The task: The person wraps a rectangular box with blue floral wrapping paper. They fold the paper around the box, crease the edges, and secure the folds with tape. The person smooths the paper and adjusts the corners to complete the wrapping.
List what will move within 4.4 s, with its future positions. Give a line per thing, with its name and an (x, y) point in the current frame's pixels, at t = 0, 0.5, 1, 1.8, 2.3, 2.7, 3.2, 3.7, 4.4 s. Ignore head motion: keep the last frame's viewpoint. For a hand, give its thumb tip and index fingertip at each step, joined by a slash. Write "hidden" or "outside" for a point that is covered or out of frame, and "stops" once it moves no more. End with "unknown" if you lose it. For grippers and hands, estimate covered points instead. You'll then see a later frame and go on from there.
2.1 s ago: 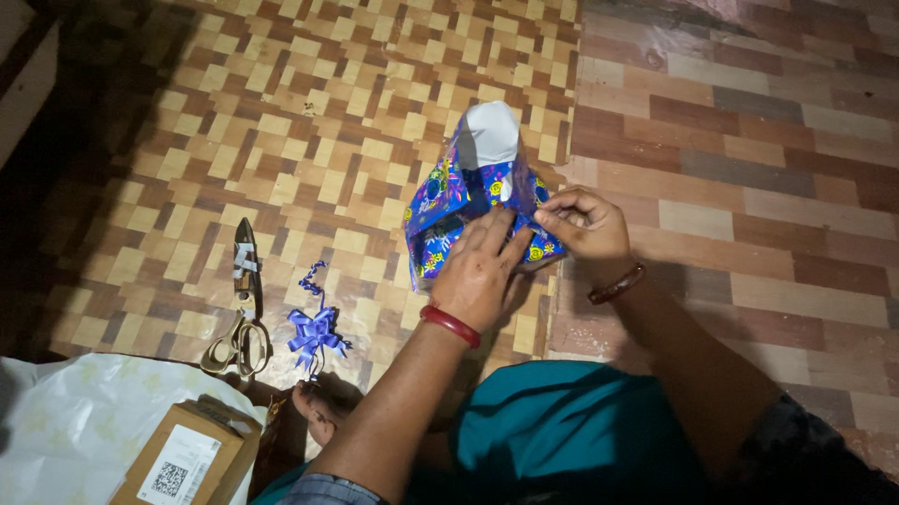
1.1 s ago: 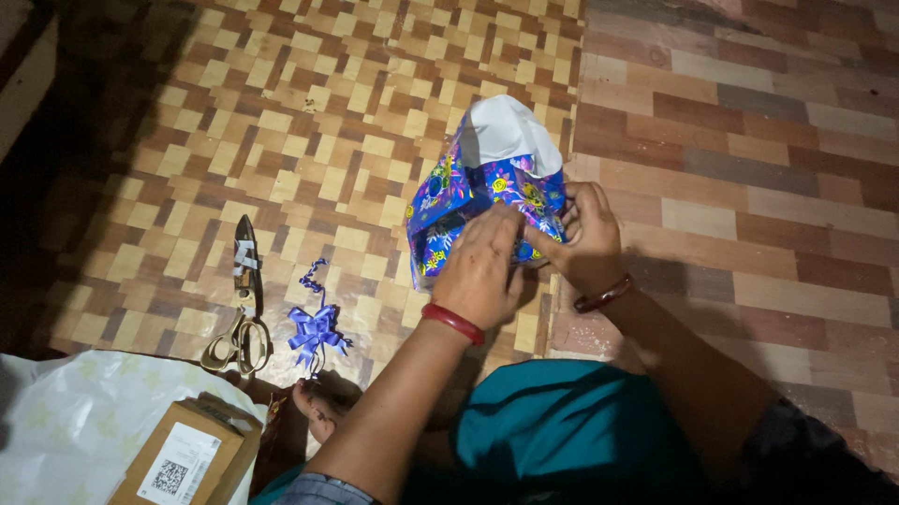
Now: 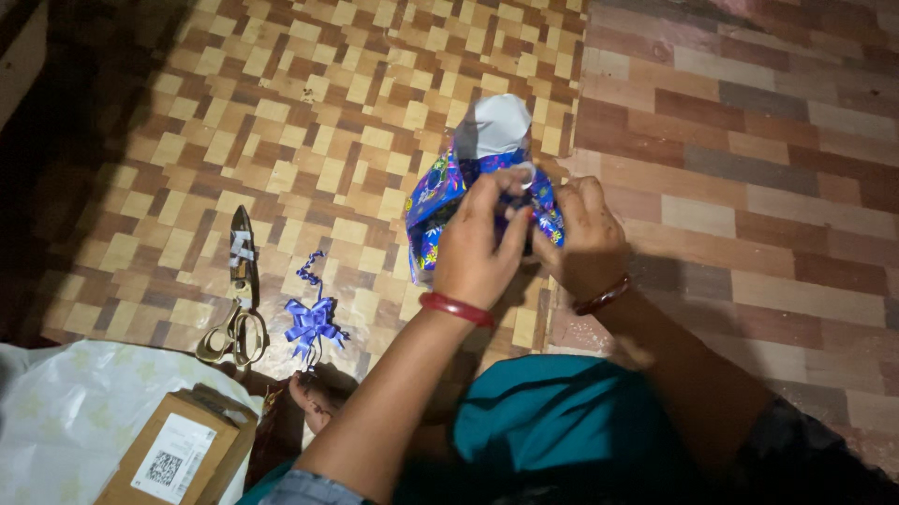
left hand: (531, 209)/(516, 184) (532, 182)/(511, 153) (523, 187)/(500, 147) (443, 183)/(377, 136) (451, 247)/(394, 218) (448, 241)/(397, 208) (449, 243)/(415, 202) (468, 255)/(429, 204) (464, 262)/(460, 215)
right hand: (537, 229)/(556, 193) (538, 214)/(553, 190) (533, 221)/(551, 193) (519, 224)/(543, 200) (517, 225)/(542, 200) (517, 223)/(542, 198) (517, 222)/(542, 196) (519, 222)/(546, 198) (546, 159)/(563, 146)

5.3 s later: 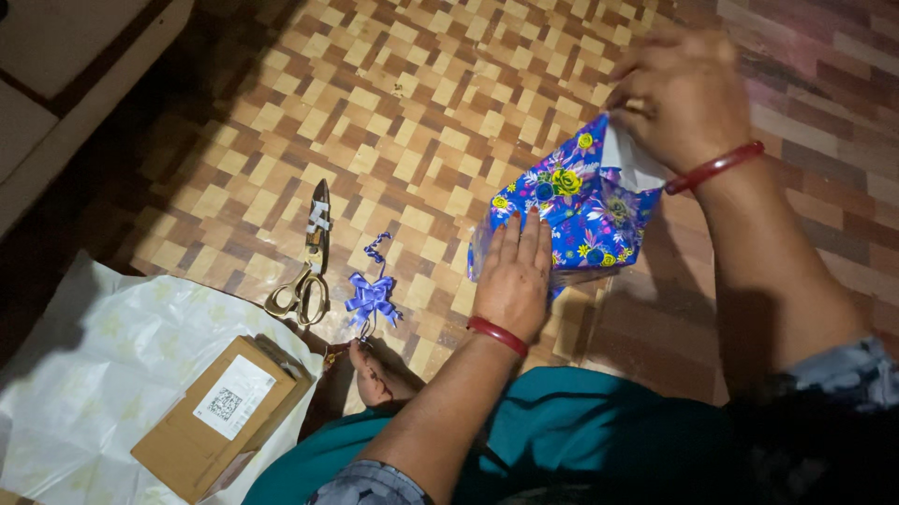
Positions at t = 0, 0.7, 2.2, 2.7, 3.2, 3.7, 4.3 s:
right hand: (609, 118)/(618, 107) (510, 251)/(494, 204) (621, 250)/(635, 214) (610, 249)/(622, 215) (567, 260)/(611, 212) (555, 260)/(577, 213) (553, 261)/(558, 212)

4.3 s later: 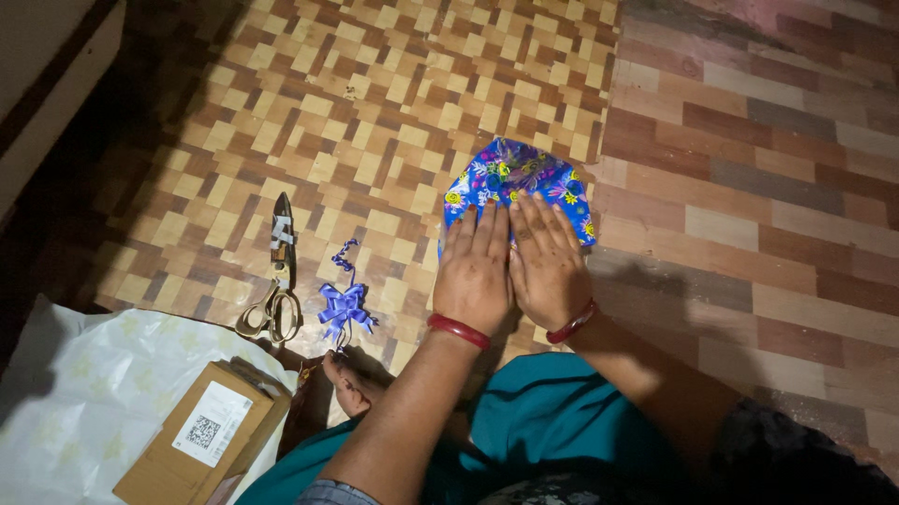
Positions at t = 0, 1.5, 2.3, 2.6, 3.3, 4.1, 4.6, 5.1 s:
left hand: (511, 254)/(502, 203) (497, 256)/(492, 210) (401, 208)/(380, 165) (470, 234)/(447, 184) (483, 235)/(462, 187) (498, 255)/(510, 210) (494, 254)/(512, 201) (488, 257)/(505, 212)
right hand: (515, 252)/(514, 202) (517, 257)/(547, 200) (504, 257)/(508, 208) (503, 258)/(508, 210) (507, 258)/(512, 211) (507, 259)/(512, 218) (506, 258)/(509, 217) (569, 216)/(561, 194)

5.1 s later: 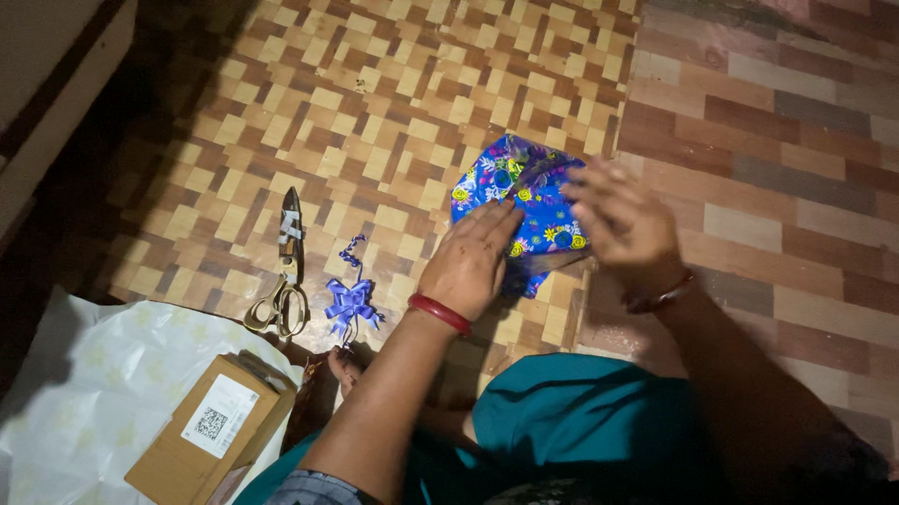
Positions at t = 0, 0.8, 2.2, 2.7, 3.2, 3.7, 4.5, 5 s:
left hand: (496, 252)/(514, 207) (501, 254)/(514, 216) (483, 250)/(504, 184) (464, 222)/(426, 198) (487, 226)/(447, 174) (497, 230)/(489, 196) (476, 243)/(493, 210) (503, 240)/(496, 214)
right hand: (579, 212)/(571, 189) (514, 275)/(556, 202) (534, 244)/(541, 218) (536, 238)/(534, 218) (594, 188)/(603, 183) (572, 208)/(595, 189) (543, 228)/(586, 185) (540, 228)/(582, 186)

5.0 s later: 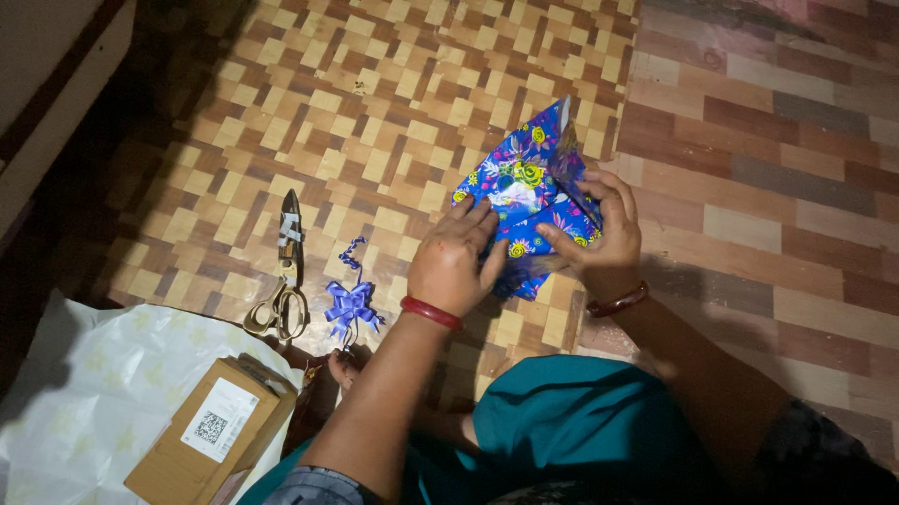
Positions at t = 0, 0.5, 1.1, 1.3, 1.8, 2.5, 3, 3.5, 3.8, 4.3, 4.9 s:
left hand: (501, 241)/(494, 215) (508, 248)/(510, 216) (504, 255)/(519, 215) (506, 263)/(518, 217) (502, 259)/(523, 212) (507, 264)/(520, 224) (507, 262)/(519, 220) stops
right hand: (538, 229)/(579, 187) (547, 227)/(559, 199) (621, 183)/(641, 167) (576, 117)/(618, 71) (529, 148)/(530, 82) (484, 230)/(472, 190) (487, 234)/(487, 183) (585, 253)/(598, 224) (589, 226)/(603, 213) (573, 220)/(581, 215) (554, 232)/(558, 224)

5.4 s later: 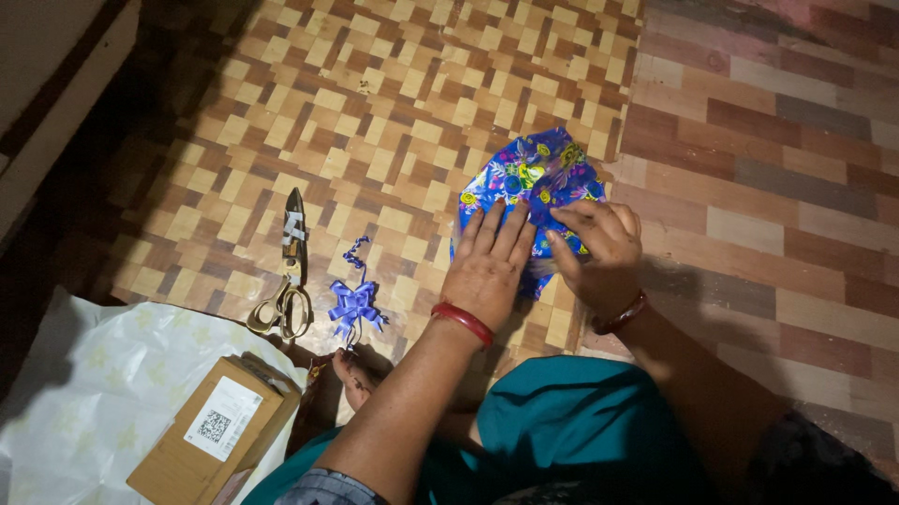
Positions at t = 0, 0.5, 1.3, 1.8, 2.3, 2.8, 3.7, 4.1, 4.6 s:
left hand: (517, 260)/(528, 218) (517, 259)/(528, 216) (522, 281)/(520, 203) (516, 278)/(521, 212) (538, 279)/(546, 213) (532, 277)/(543, 225) (534, 285)/(540, 225) stops
right hand: (550, 233)/(557, 213) (548, 232)/(547, 211) (551, 236)/(543, 212) (547, 237)/(535, 213) (548, 244)/(544, 226) (601, 207)/(600, 204) (557, 220)/(605, 168) (551, 217)/(599, 136) (547, 204)/(539, 173)

